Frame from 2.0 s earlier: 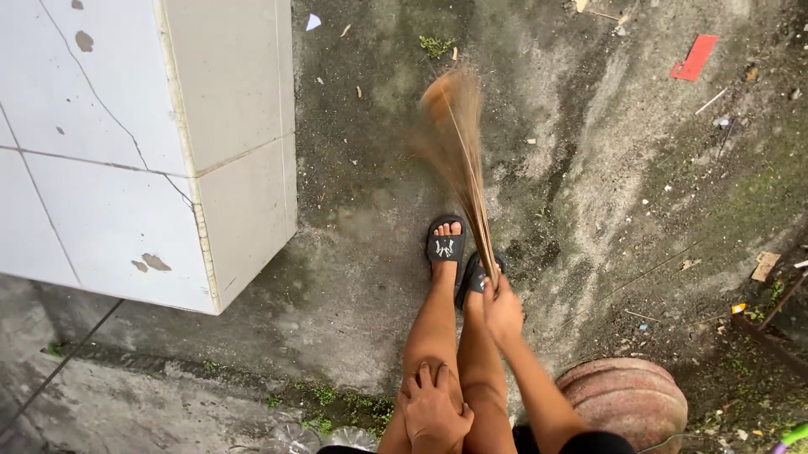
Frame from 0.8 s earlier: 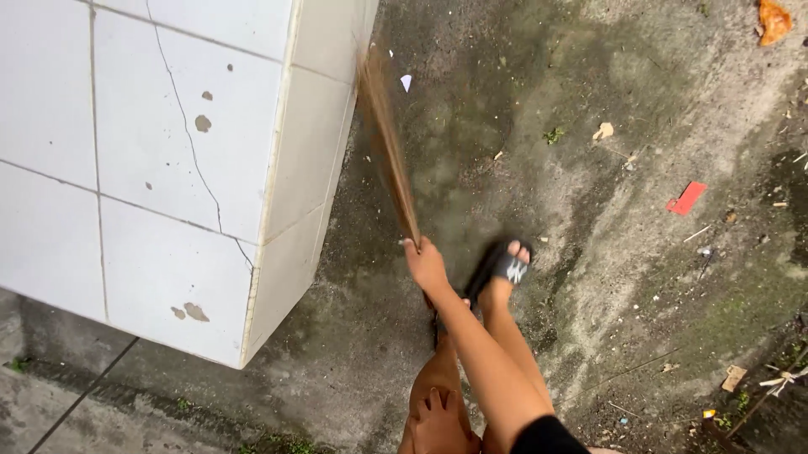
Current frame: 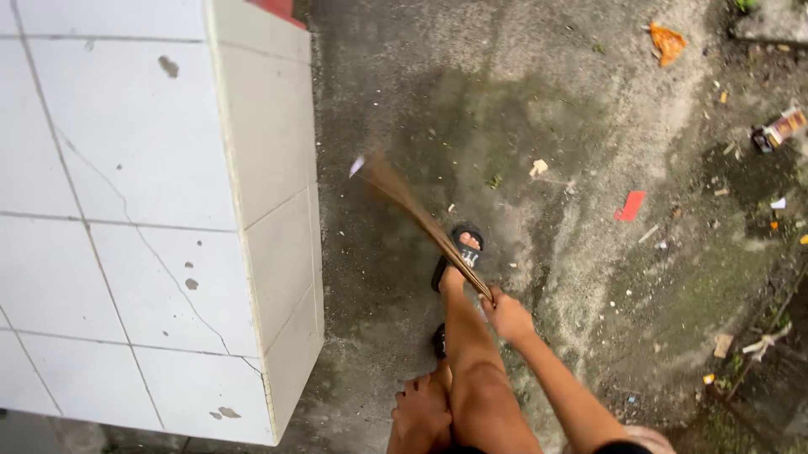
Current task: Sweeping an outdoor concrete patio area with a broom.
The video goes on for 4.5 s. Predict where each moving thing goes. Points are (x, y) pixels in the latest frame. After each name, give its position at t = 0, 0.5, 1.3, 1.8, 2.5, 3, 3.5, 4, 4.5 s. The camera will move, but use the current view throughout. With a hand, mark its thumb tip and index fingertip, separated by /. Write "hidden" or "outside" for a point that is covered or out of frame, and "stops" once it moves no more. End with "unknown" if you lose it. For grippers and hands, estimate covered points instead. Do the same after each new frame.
stick broom: (423, 223) (571, 243) (746, 200) outside outside (743, 125) outside outside outside
large orange leaf: (665, 44) (665, 44) (665, 44) (665, 44) (665, 44) (777, 58) outside hidden hidden
red paper scrap: (630, 206) (630, 206) outside hidden hidden hidden hidden hidden hidden
left hand: (450, 408)/(423, 373) (424, 390)/(396, 332) (502, 274)/(512, 204) (483, 214)/(492, 160) (656, 168)/(635, 100) (671, 167)/(649, 97) (671, 175)/(654, 105) (674, 176)/(649, 105) (687, 174)/(650, 107)
right hand: (493, 291)/(497, 291) (605, 315)/(608, 319) (692, 214)/(688, 200) outside (803, 106)/(776, 120) (753, 211)/(726, 213) outside outside outside

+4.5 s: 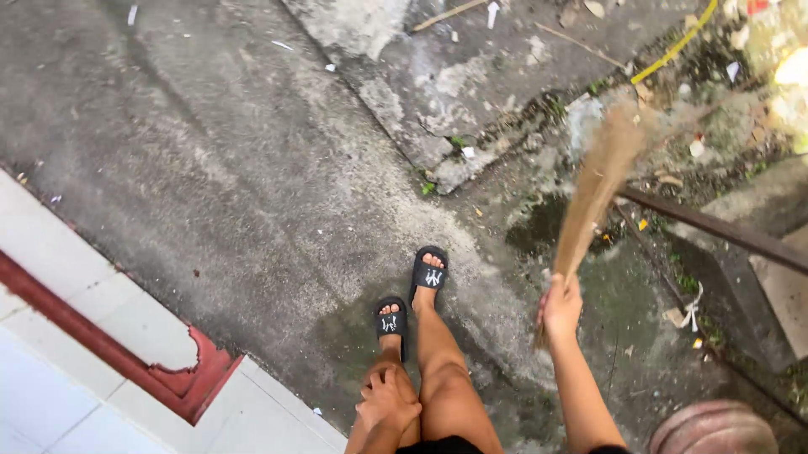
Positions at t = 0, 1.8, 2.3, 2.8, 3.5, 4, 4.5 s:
stick broom: (590, 208) (275, 219) (54, 51) (111, 6) (26, 176) outside outside
right hand: (552, 273)/(553, 270) (263, 213)/(260, 220) (130, 110)/(152, 101) (172, 28)/(191, 19) (42, 152)/(70, 145) outside outside

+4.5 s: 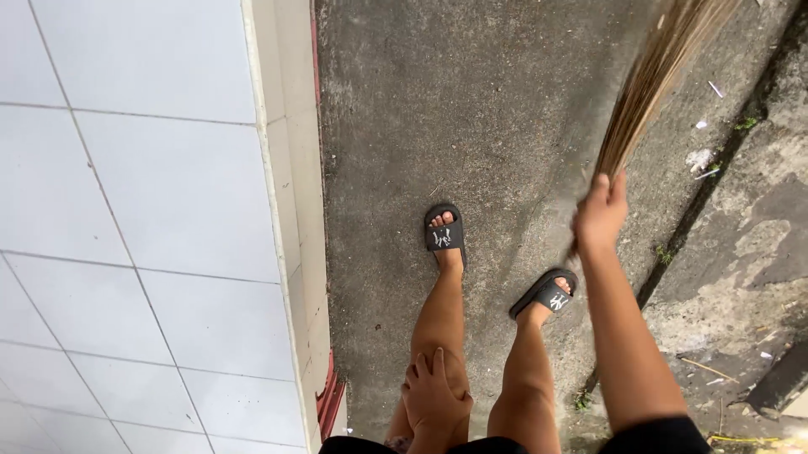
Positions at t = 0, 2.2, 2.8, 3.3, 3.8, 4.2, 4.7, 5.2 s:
stick broom: (638, 101) outside outside outside outside outside outside outside
left hand: (467, 402)/(434, 350) (480, 223)/(447, 151) (439, 43)/outside outside outside outside unknown
right hand: (583, 180)/(573, 184) outside outside outside outside outside outside outside

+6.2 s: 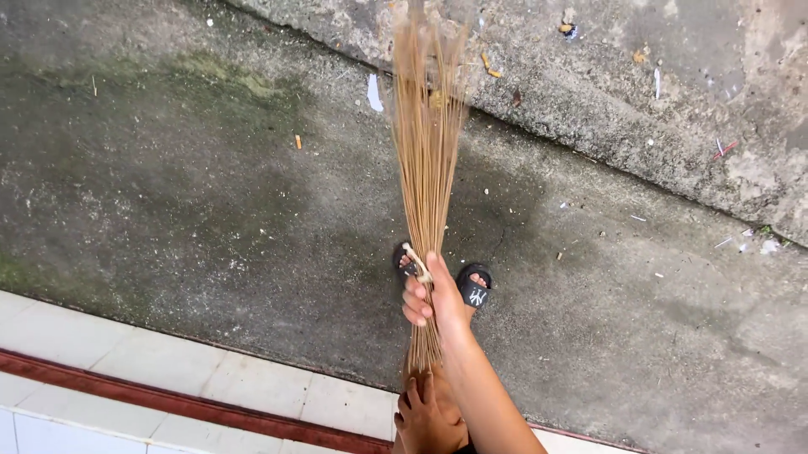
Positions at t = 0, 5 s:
stick broom: (425, 183) (546, 93)
right hand: (433, 252)/(418, 261) (531, 157)/(519, 168)

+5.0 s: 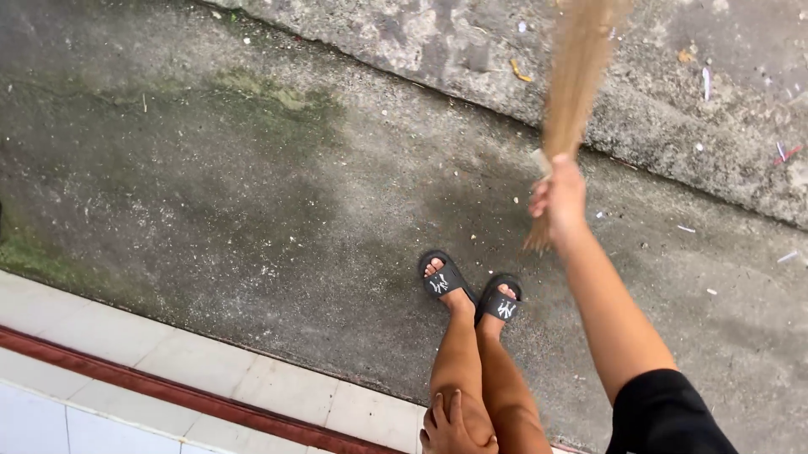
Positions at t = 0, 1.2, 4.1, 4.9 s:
stick broom: (571, 101) (580, 247) outside (562, 257)
left hand: (491, 440)/(455, 387) (448, 441)/(443, 378) (481, 409)/(459, 352) (446, 383)/(421, 321)
right hand: (555, 168)/(542, 179) (555, 287)/(538, 279) (799, 369)/(795, 361) (535, 298)/(522, 297)

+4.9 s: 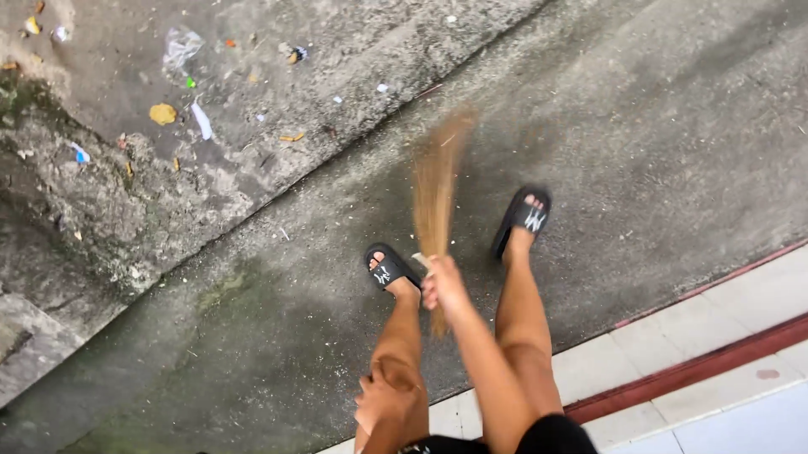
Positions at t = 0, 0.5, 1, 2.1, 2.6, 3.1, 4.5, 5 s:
stick broom: (434, 208) (427, 169) (443, 244) (391, 273) (282, 315) (280, 251) (196, 267) (152, 265)
left hand: (419, 385)/(372, 357) (427, 401)/(380, 378) (431, 410)/(384, 390) (432, 410)/(391, 395) (442, 404)/(402, 392) (460, 395)/(419, 389) (396, 399)/(372, 389) (355, 395)/(339, 393)
right hand: (441, 259)/(437, 264) (429, 223)/(427, 225) (440, 287)/(434, 294) (387, 309)/(385, 318) (345, 355)/(339, 336) (351, 287)/(338, 262) (231, 285)/(232, 271) (202, 291)/(202, 272)

